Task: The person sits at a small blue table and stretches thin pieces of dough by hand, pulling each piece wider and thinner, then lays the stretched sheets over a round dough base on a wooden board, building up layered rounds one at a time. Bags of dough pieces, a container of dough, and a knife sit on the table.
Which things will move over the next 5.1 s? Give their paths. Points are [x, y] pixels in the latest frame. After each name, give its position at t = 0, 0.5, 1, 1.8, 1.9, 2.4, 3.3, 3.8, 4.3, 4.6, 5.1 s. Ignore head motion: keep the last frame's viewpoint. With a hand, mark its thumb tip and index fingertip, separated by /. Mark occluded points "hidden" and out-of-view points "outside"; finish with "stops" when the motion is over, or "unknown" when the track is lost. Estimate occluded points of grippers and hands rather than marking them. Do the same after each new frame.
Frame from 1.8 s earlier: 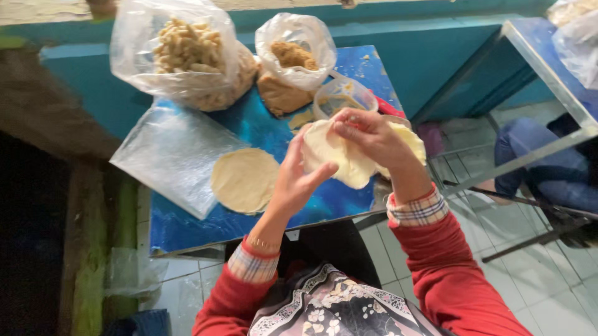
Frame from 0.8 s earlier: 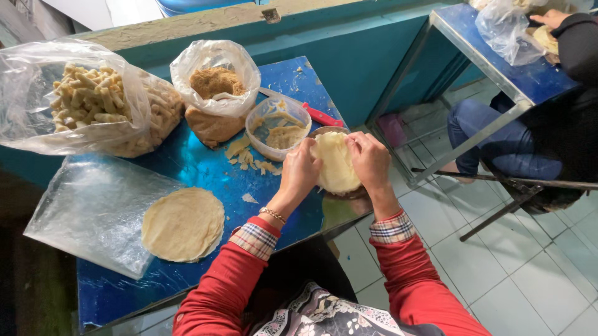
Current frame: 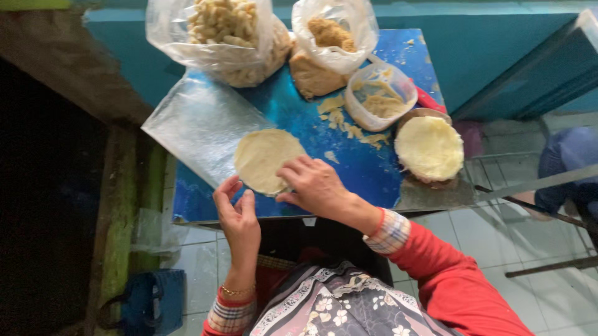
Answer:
round layered dough sheet: [267, 161] [275, 143] [302, 160] [319, 150] [324, 146] [319, 131] [315, 144] stops
thin round dough sheet: hidden hidden hidden hidden hidden hidden hidden hidden hidden [339, 176] [418, 154]
thin round dough sheet: hidden hidden hidden hidden hidden [271, 161] [301, 179] [308, 184] [312, 179] [311, 182] [276, 162]
left hand: [249, 192]/[238, 177] [285, 158]/[283, 146] [292, 171]/[297, 165] [286, 166]/[286, 165] [281, 164]/[281, 161] [267, 160]/[265, 147] [302, 176]/[301, 171] [312, 184]/[313, 176] [303, 173]/[307, 165] [297, 168]/[298, 170] [271, 157]/[275, 154]
right hand: [282, 199]/[282, 177] [294, 158]/[293, 152] [306, 179]/[309, 170] [345, 147]/[343, 143] [358, 144]/[355, 137] [354, 132]/[354, 125] [310, 185]/[318, 171] [321, 184]/[321, 176] [336, 168]/[331, 165] [346, 160]/[349, 162] [438, 131]/[436, 128]

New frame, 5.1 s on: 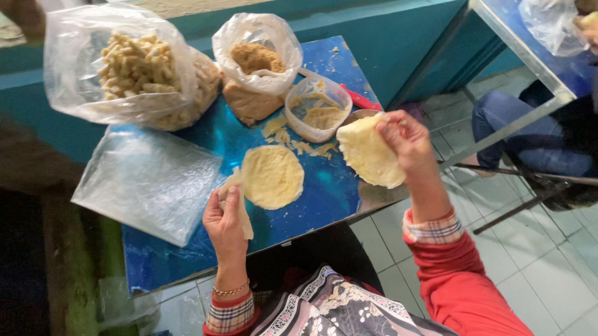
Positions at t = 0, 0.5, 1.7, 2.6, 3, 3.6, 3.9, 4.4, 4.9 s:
thin round dough sheet: [236, 199] [252, 189] [401, 103] [372, 145] stops
left hand: [232, 190]/[235, 185] [245, 185]/[248, 179] [312, 179]/[318, 178] [347, 175]/[353, 167] [312, 185]/[314, 173] [277, 192]/[278, 190] [268, 184]/[269, 185] [269, 181]/[267, 182] [275, 193]/[261, 184]
right hand: [383, 126]/[381, 125] [382, 130]/[385, 126] [389, 132]/[383, 125] [396, 129]/[390, 117] [370, 153]/[368, 143] [290, 186]/[289, 184] [289, 178]/[284, 181] [285, 194]/[284, 186] [283, 184]/[279, 184]

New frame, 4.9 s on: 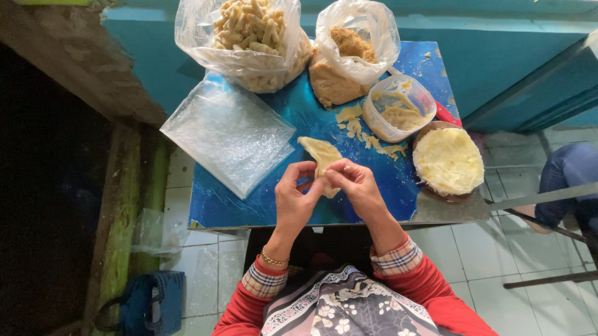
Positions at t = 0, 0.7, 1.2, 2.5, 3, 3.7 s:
round layered dough sheet: [323, 161] [330, 169] [322, 175] [336, 174] [278, 179] [283, 177]
thin pale dough sheet: hidden hidden hidden hidden [389, 191] [420, 171]
left hand: [323, 178]/[313, 166] [318, 178]/[318, 162] [315, 176]/[315, 173] [320, 183]/[323, 176] [249, 169]/[256, 156] [256, 165]/[266, 155]
right hand: [331, 173]/[327, 172] [343, 168]/[348, 168] [326, 177]/[328, 166] [336, 180]/[340, 171] [408, 165]/[403, 158] [422, 185]/[417, 171]

